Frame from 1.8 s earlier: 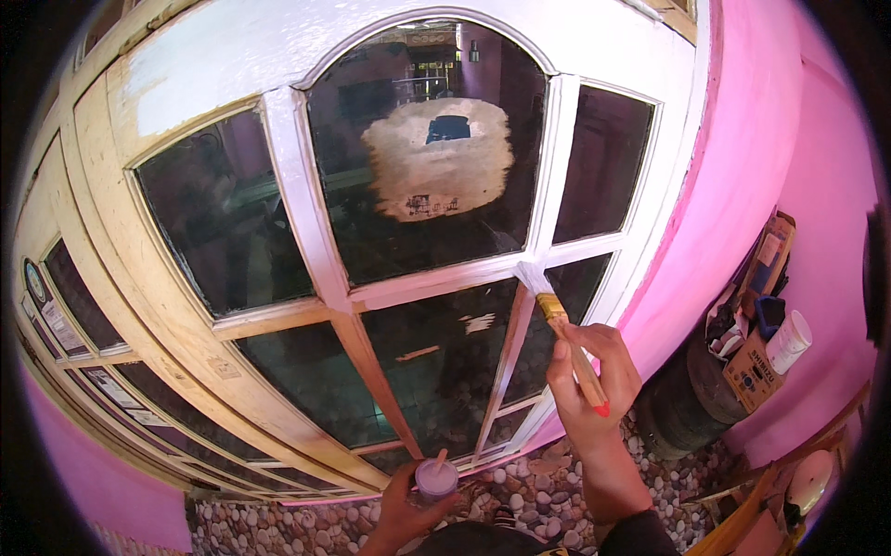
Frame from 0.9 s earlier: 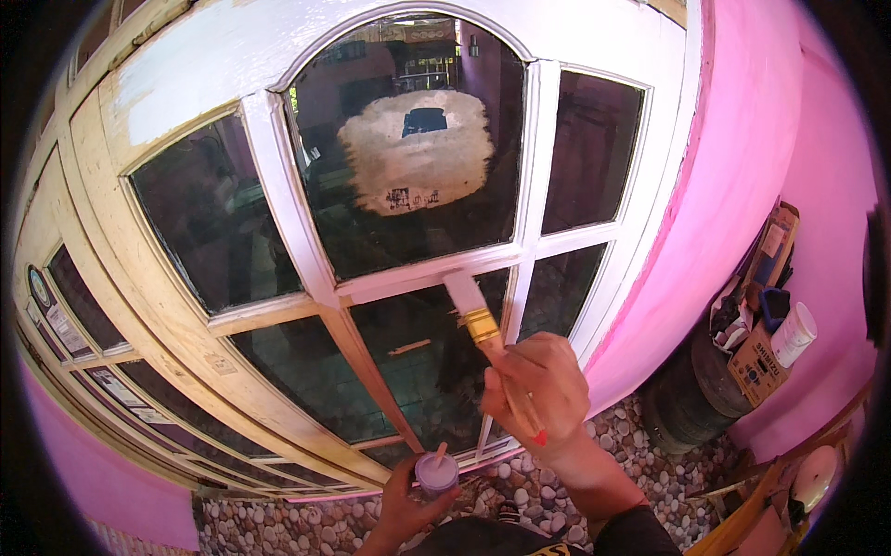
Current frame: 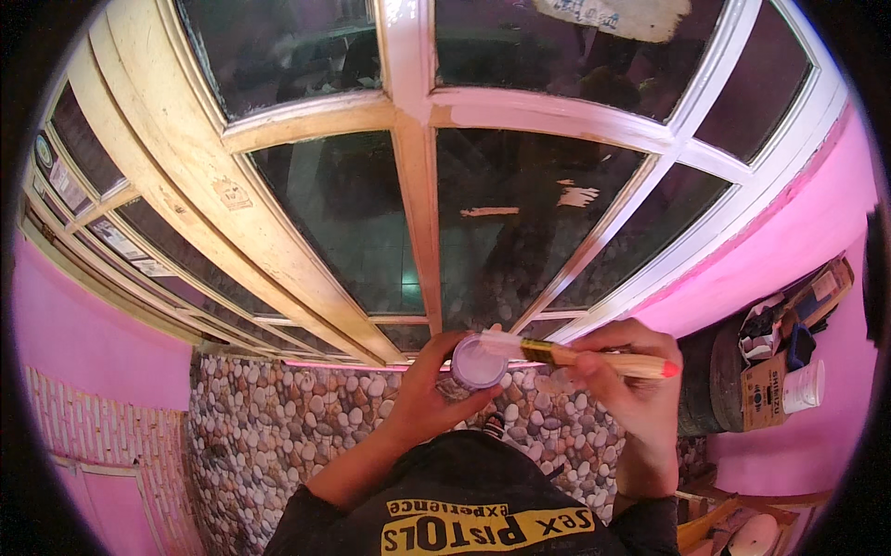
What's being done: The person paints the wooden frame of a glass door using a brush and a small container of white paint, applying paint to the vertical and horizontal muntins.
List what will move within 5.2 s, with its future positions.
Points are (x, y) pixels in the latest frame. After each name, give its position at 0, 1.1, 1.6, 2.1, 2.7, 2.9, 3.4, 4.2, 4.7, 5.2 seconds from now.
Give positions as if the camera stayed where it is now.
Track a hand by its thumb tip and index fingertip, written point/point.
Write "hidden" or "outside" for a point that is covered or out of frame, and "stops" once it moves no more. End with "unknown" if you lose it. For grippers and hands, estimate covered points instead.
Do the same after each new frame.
wooden-handled paintbrush: (574, 357) (557, 343) (521, 375) (511, 379) (570, 337) (577, 316) (557, 207) (541, 208) (578, 222) (612, 228)
small paint cup with stir stick: (477, 363) (471, 359) (453, 357) (441, 360) (483, 344) (485, 340) (443, 329) (420, 337) (421, 344) (427, 347)
left hand: (493, 393)/(469, 337) (489, 390)/(463, 331) (469, 393)/(447, 329) (454, 393)/(440, 331) (501, 377)/(475, 319) (503, 373)/(475, 314) (465, 363)/(436, 303) (438, 374)/(419, 313) (441, 381)/(422, 319) (446, 384)/(427, 325)
right hand: (581, 359)/(583, 345) (577, 322)/(572, 330) (524, 377)/(528, 368) (520, 373)/(522, 366) (611, 321)/(591, 330) (619, 308)/(599, 314) (607, 230)/(582, 206) (543, 244)/(557, 224) (588, 258)/(599, 238) (622, 259)/(637, 244)

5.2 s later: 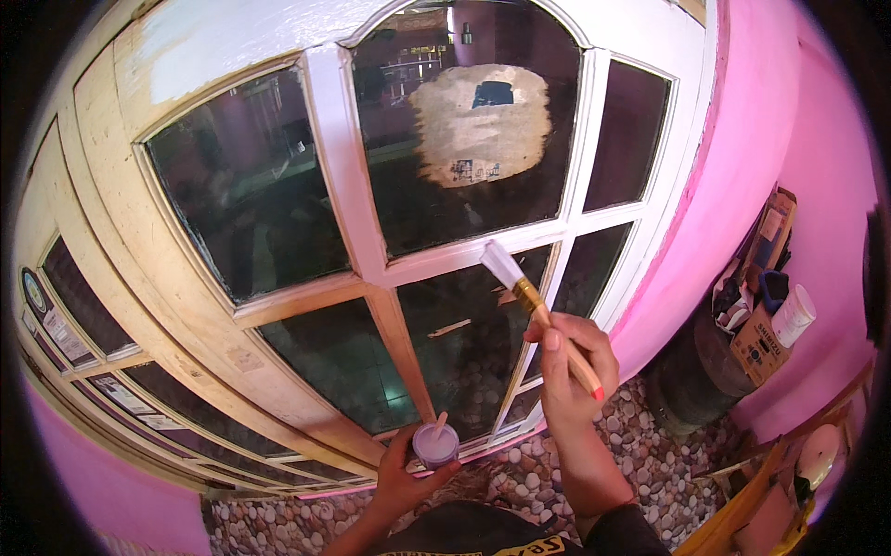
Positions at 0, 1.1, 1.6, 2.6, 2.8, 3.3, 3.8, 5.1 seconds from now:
wooden-handled paintbrush: (542, 313) (591, 294) (576, 301) (621, 284) (561, 314) (573, 307) (545, 307) (621, 282)
right hand: (556, 331)/(563, 316) (582, 320)/(596, 307) (569, 322)/(585, 308) (624, 299)/(623, 289) (577, 334)/(576, 319) (588, 326)/(588, 314) (548, 330)/(550, 315) (633, 292)/(627, 284)

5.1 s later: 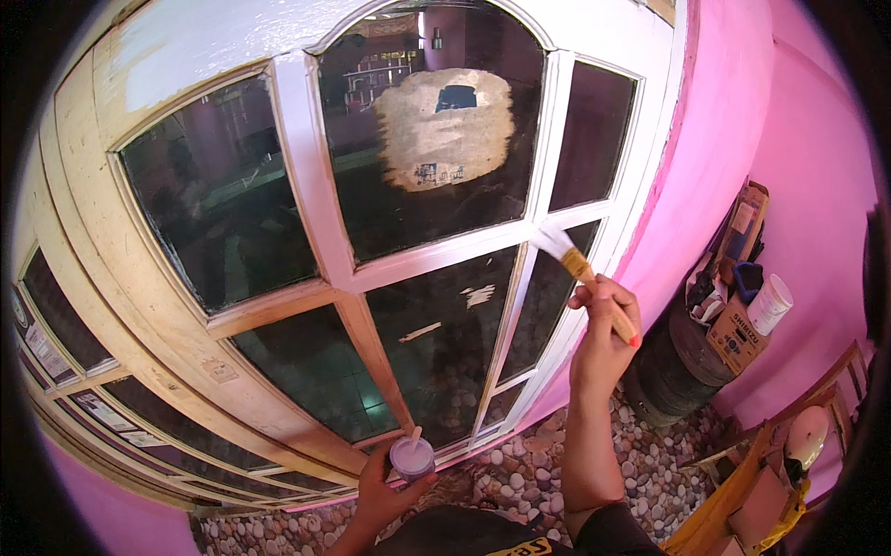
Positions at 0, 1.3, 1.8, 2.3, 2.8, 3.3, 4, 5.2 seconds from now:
wooden-handled paintbrush: (588, 279) (579, 284) (571, 299) (521, 348) (458, 331) (461, 338) (430, 356) (494, 325)
small paint cup with stir stick: (411, 457) (421, 454) (422, 457) (424, 461) (401, 469) (399, 474) (404, 472) (407, 472)
left hand: (436, 478)/(404, 440) (444, 476)/(413, 437) (443, 478)/(414, 442) (442, 484)/(413, 446) (424, 491)/(394, 454) (421, 496)/(393, 458) (424, 494)/(395, 457) (430, 493)/(399, 454)
right hand: (600, 288)/(594, 281) (599, 294)/(591, 288) (588, 312)/(585, 306) (530, 373)/(539, 354) (464, 361)/(473, 340) (464, 364)/(473, 341) (445, 375)/(445, 355) (497, 348)/(502, 326)

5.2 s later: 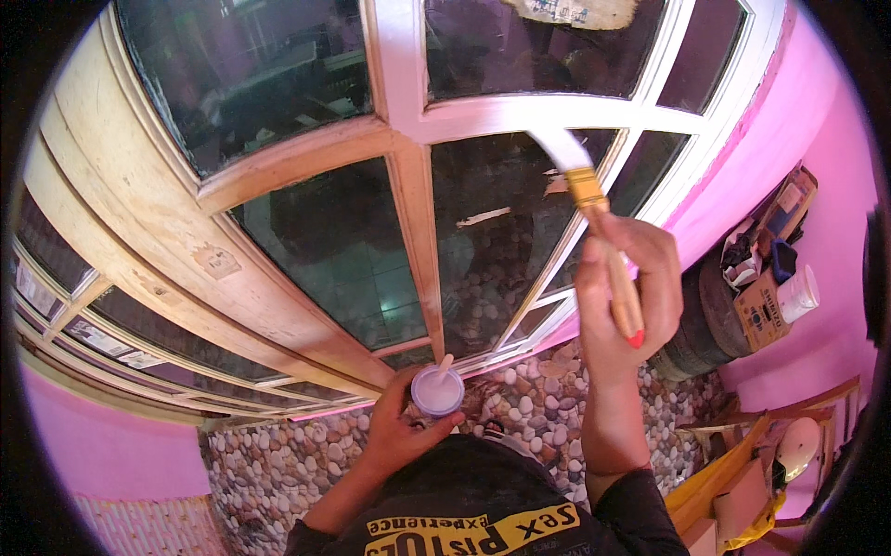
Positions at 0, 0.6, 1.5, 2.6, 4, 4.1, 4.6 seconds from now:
wooden-handled paintbrush: (594, 217) (633, 212) (649, 198) (659, 196) (559, 238) (539, 239) (575, 215)
right hand: (590, 248)/(609, 218) (628, 235)/(643, 214) (681, 207)/(658, 195) (690, 210)/(669, 198) (599, 253)/(585, 236) (577, 249)/(565, 235) (615, 228)/(600, 215)

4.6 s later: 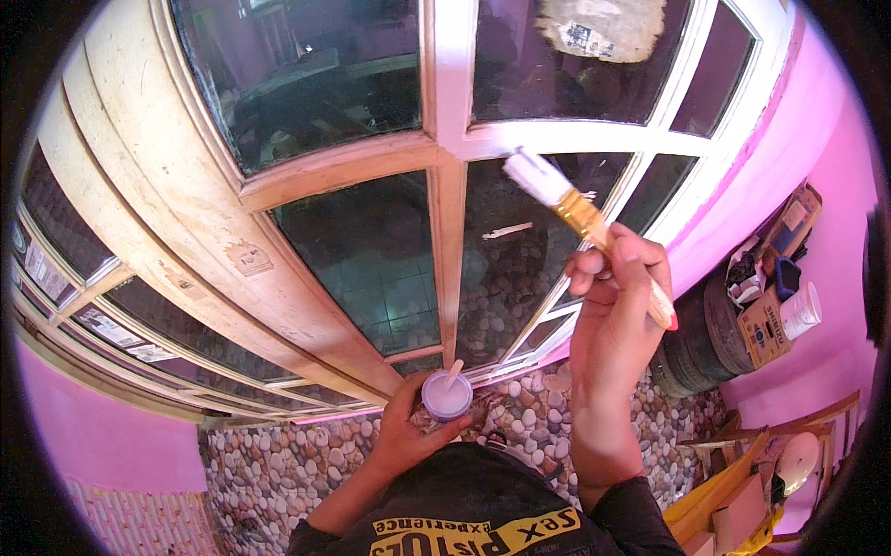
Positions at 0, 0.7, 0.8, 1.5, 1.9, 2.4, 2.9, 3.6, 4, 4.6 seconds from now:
wooden-handled paintbrush: (594, 231) (644, 266) (627, 286) (558, 385) (533, 392) (540, 375) (559, 343) (567, 228) (564, 218) (548, 222)
small paint cup with stir stick: (445, 396) (453, 391) (456, 388) (471, 371) (471, 377) (466, 375) (473, 368) (453, 377) (446, 380) (443, 379)
left hand: (468, 424)/(439, 373) (476, 420)/(446, 372) (476, 416)/(448, 369) (492, 402)/(460, 345) (488, 407)/(460, 350) (487, 407)/(456, 349) (491, 399)/(463, 343) (478, 406)/(442, 351) (471, 407)/(436, 358) (466, 406)/(433, 357)
right hand: (630, 244)/(616, 232) (670, 279)/(666, 262) (651, 301)/(645, 285) (566, 400)/(569, 379) (537, 412)/(521, 388) (546, 395)/(539, 371) (587, 337)/(583, 331) (558, 264)/(588, 243) (553, 255)/(589, 232) (534, 257)/(568, 237)

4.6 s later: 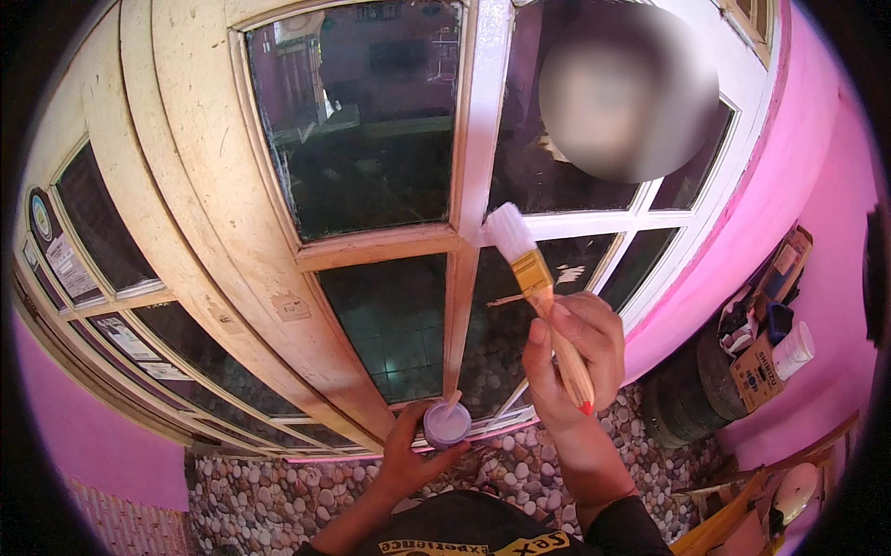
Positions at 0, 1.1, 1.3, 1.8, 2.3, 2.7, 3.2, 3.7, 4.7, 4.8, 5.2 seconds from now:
wooden-handled paintbrush: (540, 297) (552, 296) (527, 302) (560, 312) (555, 317) (565, 312) (566, 313) (588, 305) (591, 301) (611, 298) (590, 303)
small paint cup with stir stick: (445, 424) (446, 426) (445, 425) (443, 427) (443, 430) (443, 432) (445, 432) (451, 431) (460, 433) (461, 433) (469, 433)
left hand: (465, 448)/(437, 404) (467, 451)/(437, 404) (466, 451)/(436, 405) (463, 451)/(435, 406) (462, 456)/(436, 410) (461, 458)/(432, 409) (461, 457)/(434, 410) (469, 454)/(441, 412) (482, 454)/(454, 412) (483, 455)/(455, 413) (490, 455)/(462, 415)
right hand: (528, 323)/(554, 310) (537, 321)/(560, 303) (520, 323)/(540, 308) (546, 335)/(566, 322) (541, 339)/(562, 329) (545, 335)/(569, 325) (548, 338)/(573, 327) (575, 326)/(596, 319) (576, 321)/(597, 313) (594, 314)/(614, 307) (580, 323)/(601, 314)

